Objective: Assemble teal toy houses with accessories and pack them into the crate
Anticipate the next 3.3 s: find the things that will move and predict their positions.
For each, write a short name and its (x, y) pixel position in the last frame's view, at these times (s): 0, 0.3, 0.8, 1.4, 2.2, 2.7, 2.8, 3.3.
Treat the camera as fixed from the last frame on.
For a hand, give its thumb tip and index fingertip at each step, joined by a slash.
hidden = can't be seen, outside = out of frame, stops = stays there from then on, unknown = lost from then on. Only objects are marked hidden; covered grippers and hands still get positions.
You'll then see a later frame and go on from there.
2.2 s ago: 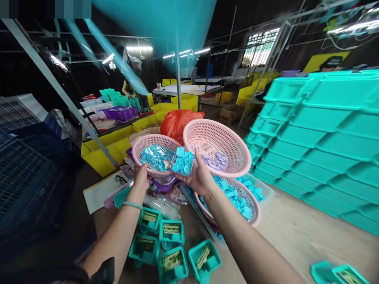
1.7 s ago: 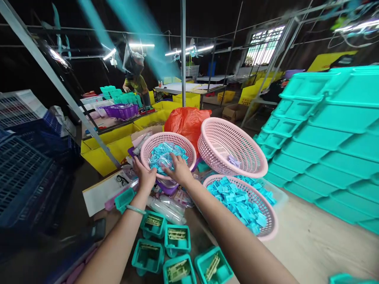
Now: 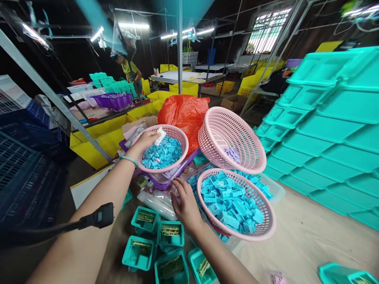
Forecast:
clear plastic tray for blue pieces: (191, 211) (200, 234) (200, 234) (200, 234) hidden hidden hidden hidden
small white packet: (160, 136) (142, 126) (115, 125) (166, 252) outside hidden hidden hidden
round pink piece: hidden hidden (166, 151) (189, 245) hidden hidden hidden hidden
left hand: (163, 134)/(161, 139) (144, 126)/(144, 126) (125, 132)/(121, 131) (169, 257)/(172, 247) outside unknown
right hand: (175, 194)/(169, 181) (169, 168)/(164, 165) (164, 154)/(169, 159) (187, 245)/(187, 251) outside unknown

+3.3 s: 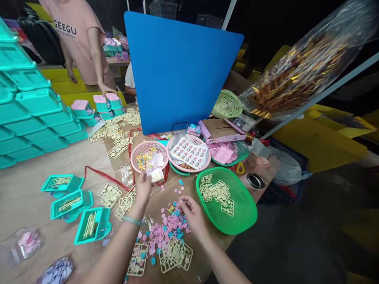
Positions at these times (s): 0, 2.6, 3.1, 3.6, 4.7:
small white packet: (156, 174) (146, 171) stops

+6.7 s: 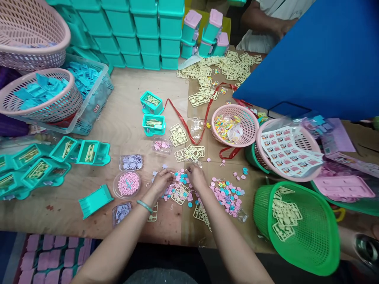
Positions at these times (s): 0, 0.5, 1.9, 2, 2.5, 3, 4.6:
handful of tiny pink pieces: hidden hidden (161, 176) (162, 175) (161, 188) (143, 195) hidden
left hand: (174, 174)/(174, 172) (169, 169)/(170, 171) (158, 169)/(166, 168) (159, 167)/(167, 166) (164, 179)/(164, 181) (149, 182)/(151, 187) (131, 122)/(123, 121)
right hand: (187, 170)/(188, 172) (169, 182)/(165, 177) (179, 174)/(176, 174) (180, 173)/(178, 173) (189, 176)/(186, 177) (160, 181)/(155, 174) (147, 117)/(152, 110)

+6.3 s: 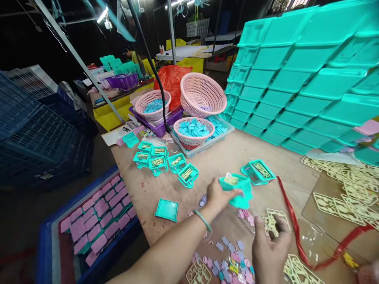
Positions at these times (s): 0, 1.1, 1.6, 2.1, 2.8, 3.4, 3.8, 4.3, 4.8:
teal toy house with cream parts: (236, 189) (221, 166) stops
handful of tiny pink pieces: hidden (225, 216) (253, 248) outside (270, 268) (235, 258) (234, 232) (229, 228) (233, 224)
left hand: (245, 194)/(227, 182) (234, 210)/(236, 207) (292, 262)/(282, 245) unknown
right hand: (257, 217)/(273, 214) (256, 224)/(243, 218) (282, 244)/(266, 234) (299, 278)/(298, 275) (294, 269)/(272, 251) (272, 271)/(267, 262) (265, 236)/(257, 227) (258, 219)/(258, 217) (267, 221)/(265, 224)

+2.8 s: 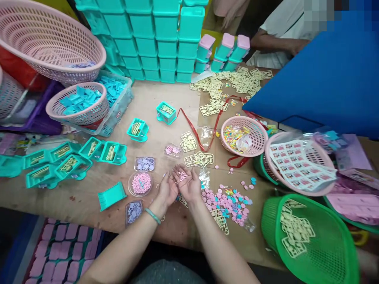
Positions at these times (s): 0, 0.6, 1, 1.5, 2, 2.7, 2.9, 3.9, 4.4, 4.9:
handful of tiny pink pieces: (182, 176) (170, 186) (163, 172) (159, 173) (161, 167) (161, 165) (162, 165) (143, 175) (132, 180) (125, 185)
left hand: (171, 170)/(176, 169) (173, 178)/(174, 176) (162, 166)/(164, 163) (158, 166)/(159, 164) (156, 160)/(162, 159) (156, 158)/(161, 157) (156, 158)/(161, 157) (158, 147)/(157, 148) (135, 160)/(137, 171) unknown
right hand: (192, 165)/(181, 165) (185, 176)/(184, 172) (179, 159)/(176, 157) (173, 151)/(174, 150) (176, 149)/(176, 151) (176, 147)/(176, 149) (185, 143)/(185, 145) (171, 162)/(174, 164) unknown

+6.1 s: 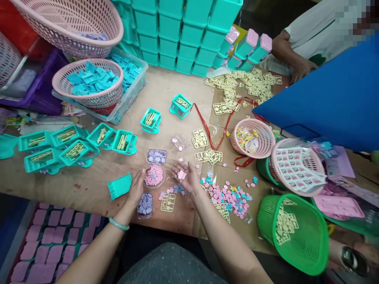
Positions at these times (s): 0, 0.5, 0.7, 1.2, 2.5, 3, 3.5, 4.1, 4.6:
small clear tray for pink pieces: (179, 143) (179, 143) (179, 143) (179, 143) (179, 143) (183, 146) (188, 162) (184, 150) (184, 146)
flat pink plastic piece: (182, 174) (212, 179) (217, 181) (223, 182) hidden hidden hidden hidden (173, 151)
left hand: (144, 169)/(151, 168) (152, 178)/(154, 165) (153, 177)/(155, 166) (182, 179)/(183, 168) (182, 151)/(181, 151) (177, 143)/(177, 142) (183, 158)/(182, 156) (181, 144)/(179, 146) (166, 138)/(178, 144)
right hand: (187, 159)/(178, 163) (212, 173)/(213, 167) (216, 175)/(218, 169) (236, 172)/(225, 170) (225, 180)/(222, 175) (193, 153)/(195, 143) (190, 170)/(193, 155) (195, 145)/(189, 149) (190, 158)/(189, 152)

